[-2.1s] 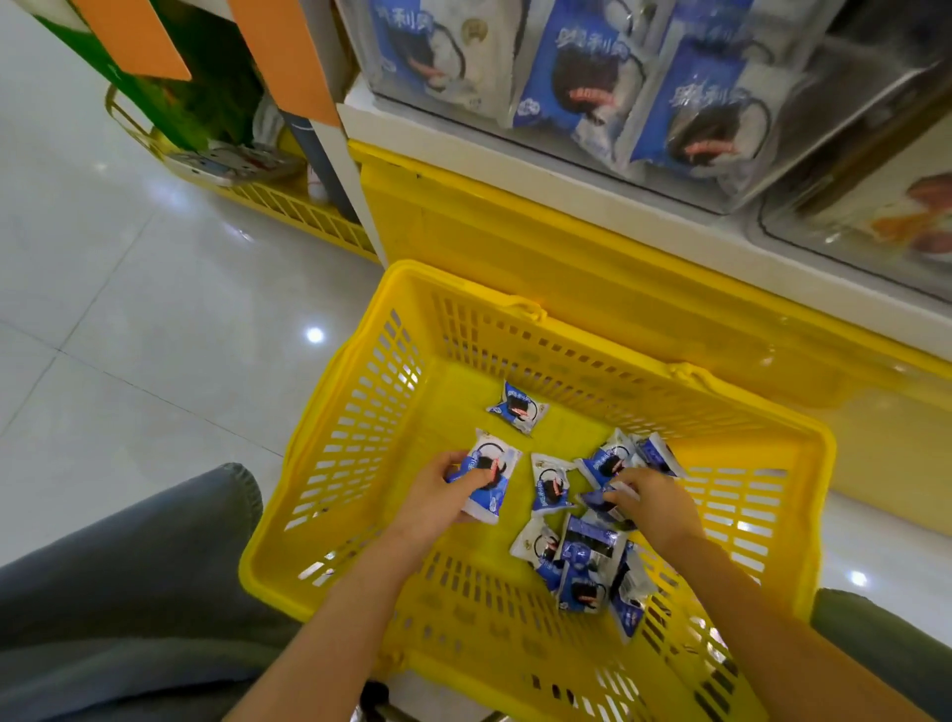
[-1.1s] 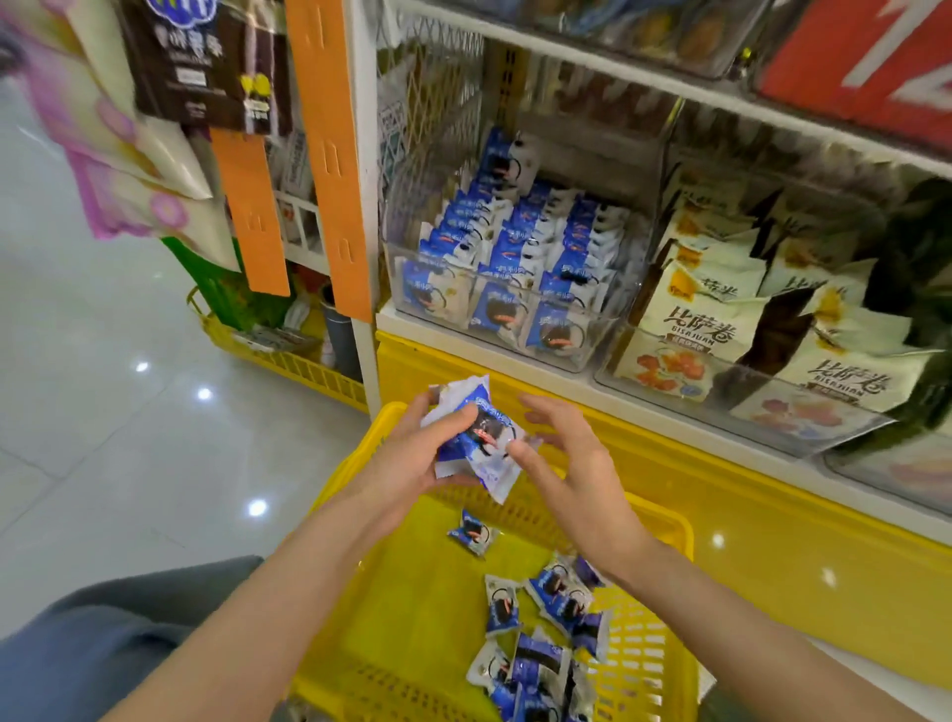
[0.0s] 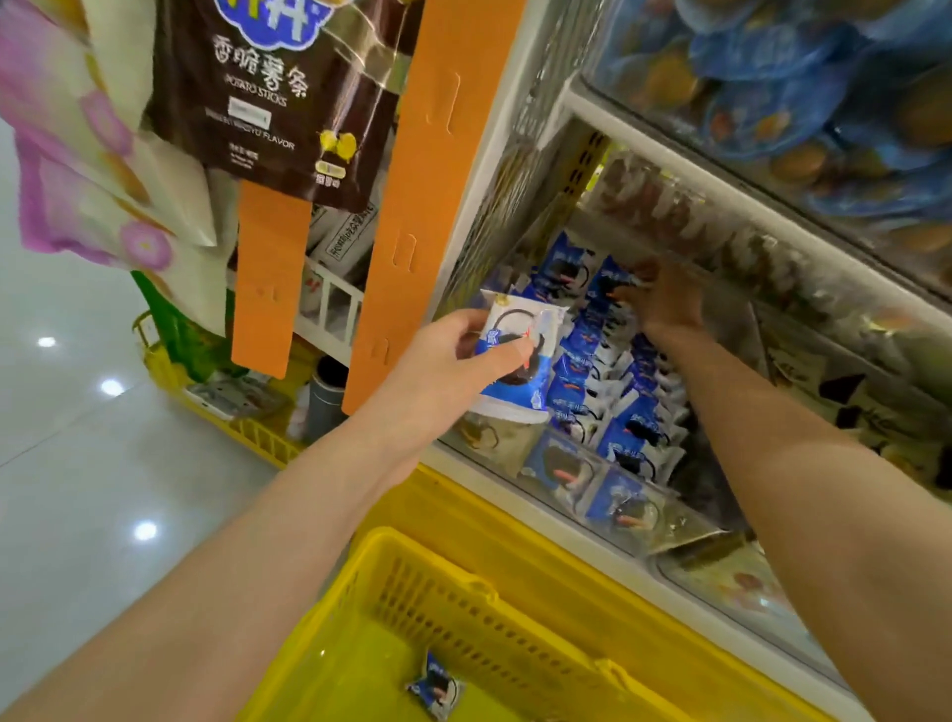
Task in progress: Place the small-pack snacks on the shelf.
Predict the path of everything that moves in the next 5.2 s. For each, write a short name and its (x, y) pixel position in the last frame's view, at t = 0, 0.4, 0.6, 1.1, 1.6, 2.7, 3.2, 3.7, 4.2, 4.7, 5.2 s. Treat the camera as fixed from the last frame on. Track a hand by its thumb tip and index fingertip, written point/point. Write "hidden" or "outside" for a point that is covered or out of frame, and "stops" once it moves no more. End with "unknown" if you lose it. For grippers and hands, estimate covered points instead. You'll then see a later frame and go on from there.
blue and white Oreo snack pack: (521, 354) (520, 361) (532, 375) (574, 413) (675, 355) hidden hidden hidden hidden (680, 324) (680, 324)
blue and white Oreo snack pack: (610, 283) (606, 293) (599, 305) (599, 305) (599, 305) (599, 305) (599, 305) (590, 305) (610, 299) stops
left hand: (533, 338)/(528, 319) (535, 343)/(533, 321) (548, 389)/(547, 344) (557, 414)/(548, 378) (578, 383)/(587, 353) (547, 412)/(540, 421) (546, 408)/(539, 414) (543, 410)/(533, 416) (541, 412)/(535, 415) (542, 414)/(533, 402) (467, 573)/(480, 549)
right hand: (611, 286)/(633, 267) (615, 285)/(635, 269) (608, 267)/(599, 275) (592, 437)/(583, 414) (673, 357)/(692, 324) (639, 283)/(656, 254) (556, 247)/(566, 232) (566, 321)/(594, 280) (621, 284)/(620, 273) (597, 392)/(585, 369) (622, 690)/(598, 643)

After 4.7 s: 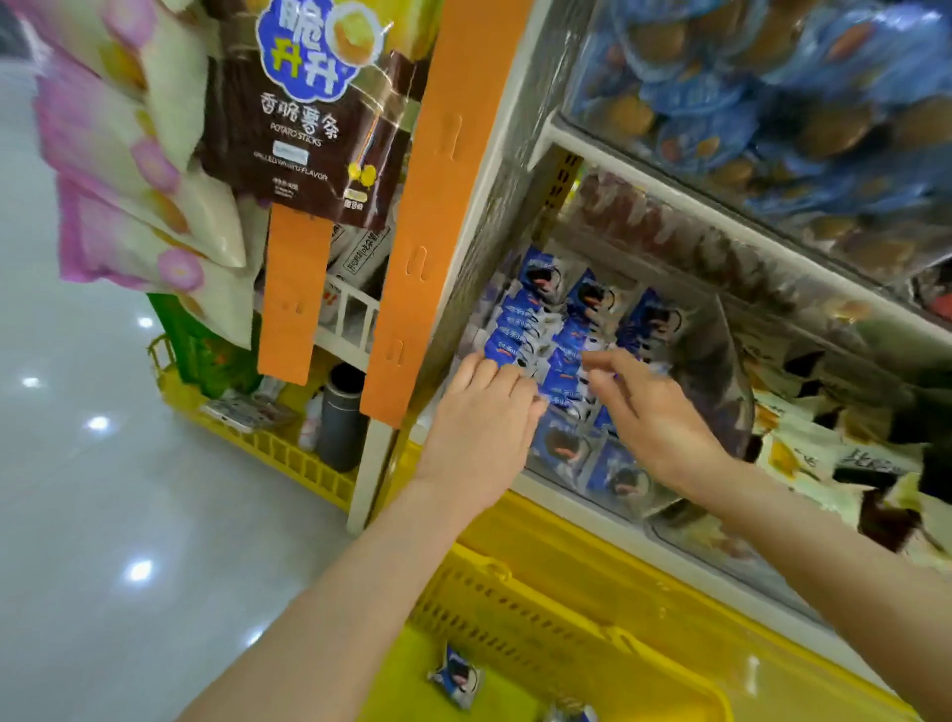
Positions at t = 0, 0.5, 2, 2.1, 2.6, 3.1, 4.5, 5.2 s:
blue and white Oreo snack pack: hidden hidden outside outside (595, 693) (590, 627) (586, 279) (631, 293)
blue and white Oreo snack pack: hidden hidden outside outside outside (548, 673) (481, 385) (567, 399)
left hand: (542, 393)/(533, 387) (487, 537)/(496, 517) outside outside (569, 683)/(580, 682) (577, 598)/(553, 552) (490, 367)/(470, 343) (550, 412)/(546, 388)
right hand: (588, 372)/(577, 355) (628, 623)/(605, 592) outside outside (564, 709)/(568, 628) (585, 621)/(575, 572) (565, 264)/(584, 251) (584, 410)/(583, 378)

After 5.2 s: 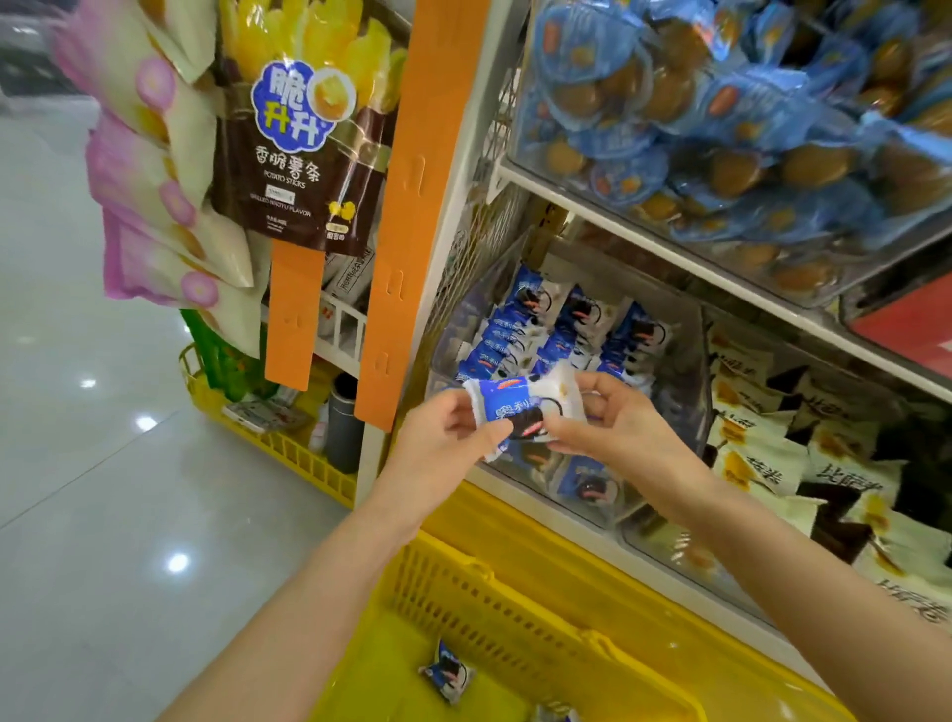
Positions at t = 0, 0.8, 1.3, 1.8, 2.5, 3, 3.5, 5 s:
blue and white Oreo snack pack: (525, 409) (581, 319) stops
blue and white Oreo snack pack: outside outside outside outside outside outside (438, 710) (450, 687)
left hand: (508, 421)/(504, 399) (509, 392)/(496, 411) (512, 397)/(500, 404) (487, 500)/(493, 490) (329, 600)/(318, 624) (327, 599)/(318, 619) outside/(439, 690) (451, 701)/(442, 677)
right hand: (540, 420)/(545, 390) (585, 320)/(606, 315) (577, 326)/(581, 313) (577, 547)/(572, 511) outside/(493, 720) outside (435, 720)/(434, 699) outside

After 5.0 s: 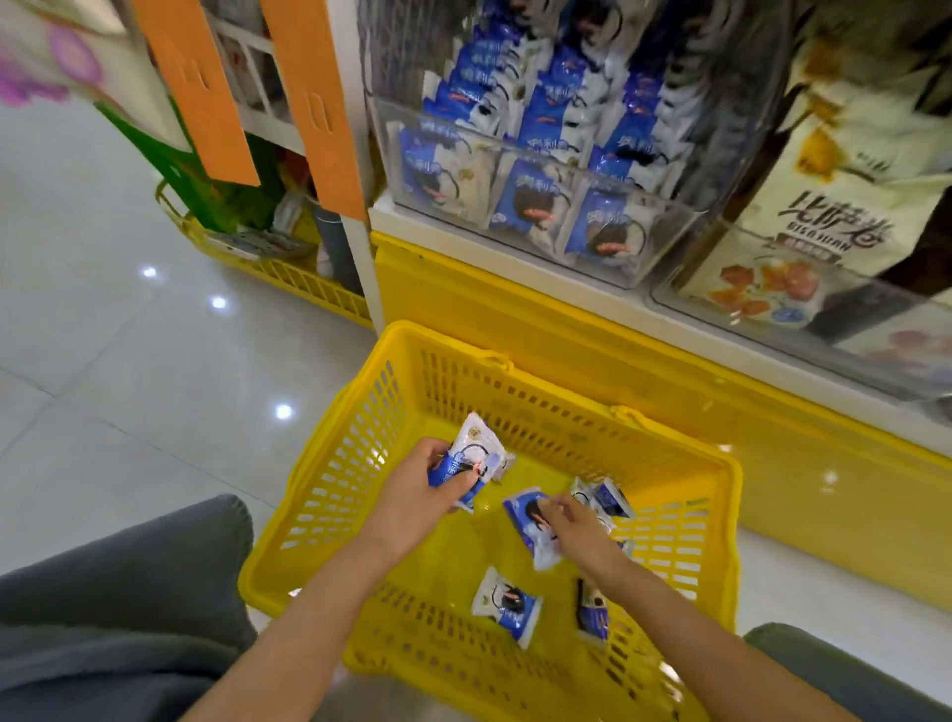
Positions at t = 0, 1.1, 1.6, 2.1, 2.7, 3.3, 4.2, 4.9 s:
blue and white Oreo snack pack: (469, 459) (353, 156) (343, 147) (412, 139) (539, 202) (658, 25) (583, 35) (599, 48)
blue and white Oreo snack pack: (535, 524) (537, 15) outside (509, 4) stops
left hand: (472, 470)/(461, 452) (362, 158)/(346, 151) (350, 144)/(330, 136) (417, 158)/(407, 127) (492, 115)/(506, 123) (524, 115)/(539, 101) (500, 132)/(522, 127) (404, 385)/(406, 346)
right hand: (537, 499)/(532, 506) (531, 9)/outside outside outside (536, 234)/(561, 161) (661, 28)/outside outside (568, 462)/(569, 428)

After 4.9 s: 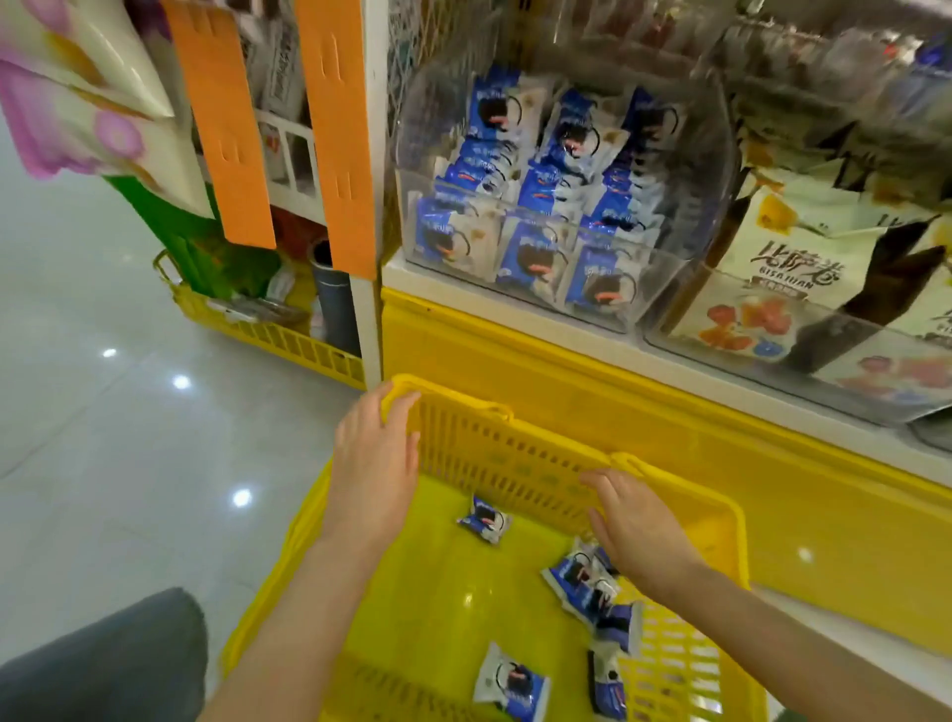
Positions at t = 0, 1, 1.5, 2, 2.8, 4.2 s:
blue and white Oreo snack pack: (580, 581) (534, 573) (471, 555) (466, 545) (456, 477) (366, 216)
blue and white Oreo snack pack: (620, 627) (620, 627) (620, 627) (566, 588) (544, 475) (485, 115)
left hand: (413, 431)/(414, 392) (362, 465)/(361, 442) (483, 577)/(467, 565) (480, 557)/(469, 546) (459, 483)/(457, 482) (377, 218)/(373, 216)
right hand: (576, 508)/(573, 473) (519, 579)/(533, 558) (546, 526)/(539, 522) (554, 595)/(585, 559) (547, 478)/(556, 453) (497, 116)/(511, 93)

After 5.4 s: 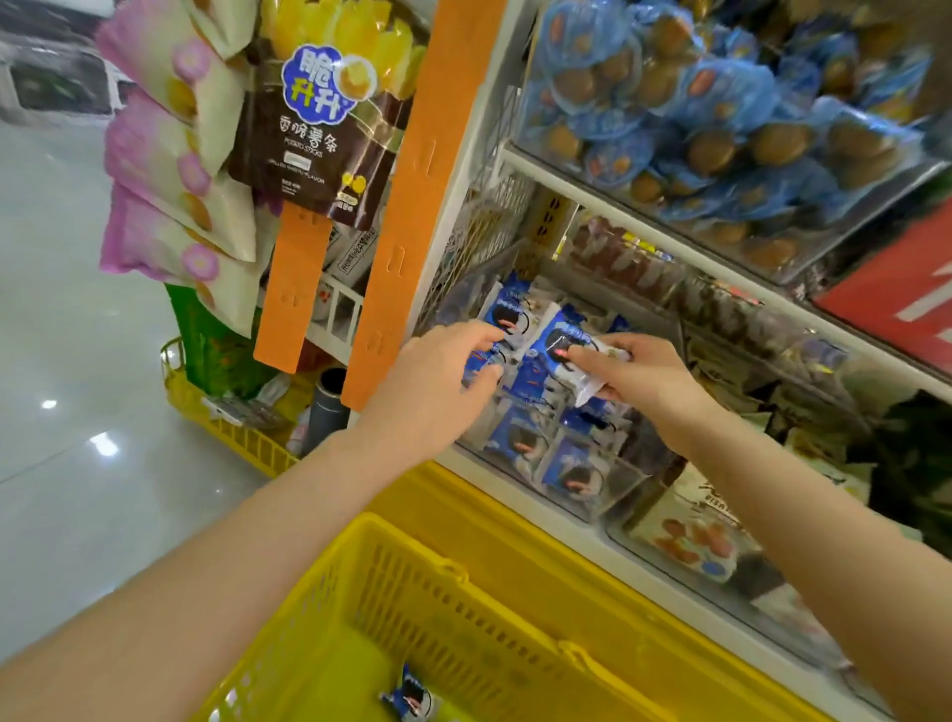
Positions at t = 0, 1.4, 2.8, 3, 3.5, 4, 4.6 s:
blue and white Oreo snack pack: (409, 697) (409, 697) (414, 665) (436, 642) (443, 504) (419, 417) (436, 426)
blue and white Oreo snack pack: outside outside (469, 697) (496, 646) (567, 394) (482, 335) (477, 338)
left hand: (501, 358)/(508, 324) (459, 581)/(467, 562) (425, 683)/(411, 661) (447, 658)/(441, 630) (453, 518)/(437, 484) (424, 414)/(395, 389) (439, 424)/(424, 401)
right hand: (563, 343)/(578, 339) (503, 670)/(497, 645) (462, 707)/(466, 697) (491, 656)/(491, 643) (571, 399)/(577, 377) (484, 335)/(502, 317) (441, 412)/(441, 374)

